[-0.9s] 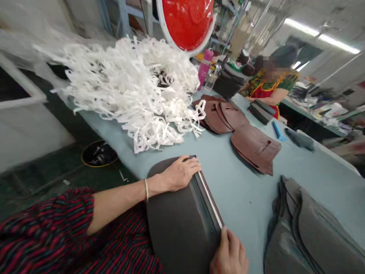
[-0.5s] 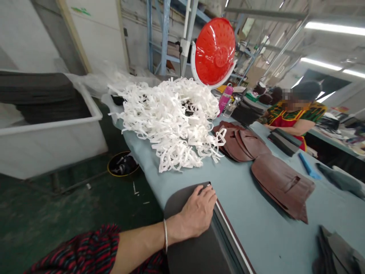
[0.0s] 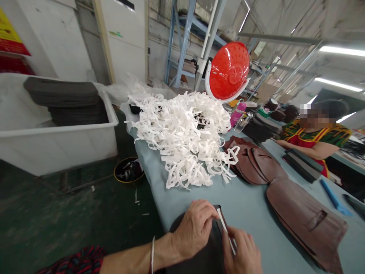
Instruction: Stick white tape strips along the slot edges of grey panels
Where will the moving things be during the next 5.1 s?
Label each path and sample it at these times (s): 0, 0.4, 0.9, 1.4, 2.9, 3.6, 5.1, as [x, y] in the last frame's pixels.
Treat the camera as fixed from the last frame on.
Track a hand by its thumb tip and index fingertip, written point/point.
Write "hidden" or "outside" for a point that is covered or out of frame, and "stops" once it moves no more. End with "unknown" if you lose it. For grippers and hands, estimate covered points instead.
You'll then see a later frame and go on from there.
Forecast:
grey slotted panel: [205, 255] [197, 239] stops
white tape strip: hidden hidden hidden hidden [230, 194] [292, 262] outside
left hand: [211, 217]/[220, 221] [182, 183]/[189, 184] [193, 184]/[200, 174] [198, 192]/[203, 185] [200, 173]/[208, 170] [201, 171]/[205, 168] [228, 250]/[223, 246]
right hand: [225, 234]/[225, 233] [201, 172]/[198, 176] [211, 171]/[209, 174] [236, 189]/[241, 189] [235, 186]/[236, 188] [300, 271]/[295, 260] outside

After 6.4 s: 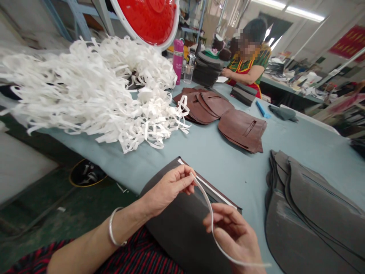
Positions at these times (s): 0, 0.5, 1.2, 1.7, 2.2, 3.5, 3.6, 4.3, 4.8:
white tape strip: [213, 227] [194, 228] [220, 194] [213, 188] [215, 186] [203, 178] [205, 181] [227, 234] [215, 199]
left hand: [197, 176]/[196, 180] [199, 179]/[199, 181] [210, 194]/[210, 201] [208, 200]/[207, 206] [209, 201]/[208, 206] [210, 205]/[210, 212] [210, 205]/[210, 213] [215, 241]/[215, 242] [207, 191]/[208, 206]
right hand: [213, 226]/[211, 208] [201, 210]/[195, 207] [214, 204]/[214, 193] [215, 203]/[210, 202] [216, 205]/[217, 203] [216, 205]/[212, 209] [217, 204]/[214, 208] [228, 197]/[219, 192] [219, 208]/[217, 193]

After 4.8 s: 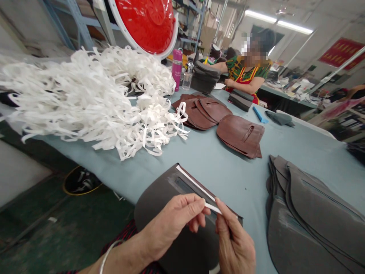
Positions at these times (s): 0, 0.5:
left hand: [206, 201]/[207, 218] [203, 210]/[203, 219]

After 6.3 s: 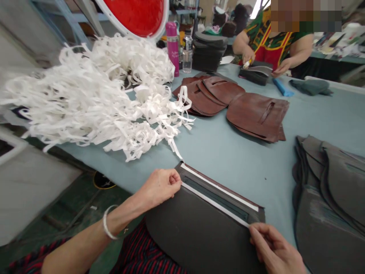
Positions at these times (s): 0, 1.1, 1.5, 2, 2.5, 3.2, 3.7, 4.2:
white tape strip: [214, 204] [213, 197] [214, 199] [224, 194] [180, 138] [179, 137] [179, 137] [176, 140]
left hand: [179, 182]/[178, 186] [187, 174]/[178, 177] [188, 180]/[185, 184] [200, 188]/[197, 187] [169, 153]/[176, 139] [184, 176]/[184, 169] [183, 175]/[183, 172] [172, 155]/[173, 160]
right hand: [250, 226]/[249, 233] [251, 212]/[253, 226] [242, 221]/[247, 229] [257, 214]/[256, 221] [243, 209]/[253, 216] [246, 215]/[252, 219] [246, 215]/[255, 224] unknown

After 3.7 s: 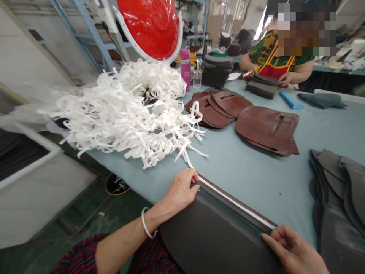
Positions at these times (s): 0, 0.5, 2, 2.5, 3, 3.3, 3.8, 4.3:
grey slotted panel: [217, 234] hidden [218, 242] [218, 242] [218, 242] [218, 242] [223, 245] [217, 240]
white tape strip: [192, 148] [190, 151] [227, 217] [228, 218] [227, 217] [225, 216] [224, 215] [221, 213]
left hand: [196, 185]/[197, 182] [188, 166]/[189, 170] [191, 190]/[192, 194] [192, 191]/[192, 194] [192, 191]/[191, 194] [193, 191]/[193, 192] [186, 210]/[207, 203] [201, 218]/[221, 211]

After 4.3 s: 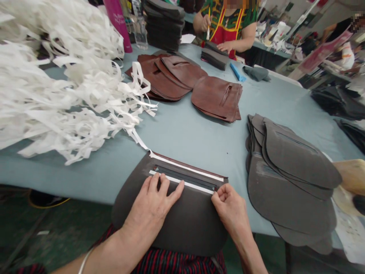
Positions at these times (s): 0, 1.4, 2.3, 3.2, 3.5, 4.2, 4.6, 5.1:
grey slotted panel: [177, 207] [167, 195] [162, 197] [155, 198] [157, 200] [167, 205] [167, 206] [162, 205]
white tape strip: [182, 183] [178, 170] [192, 187] [188, 188] [192, 192] [179, 178] [181, 178] [186, 184]
left hand: [161, 194]/[180, 181] [131, 126]/[133, 118] [155, 160]/[164, 152] [152, 162]/[161, 156] [156, 165]/[165, 160] stops
right hand: [217, 194]/[219, 199] [193, 184]/[197, 186] [168, 161]/[164, 156] [171, 175]/[166, 163] [176, 177]/[170, 165] [199, 201]/[191, 187] [196, 193]/[193, 186] [176, 178]/[172, 169]

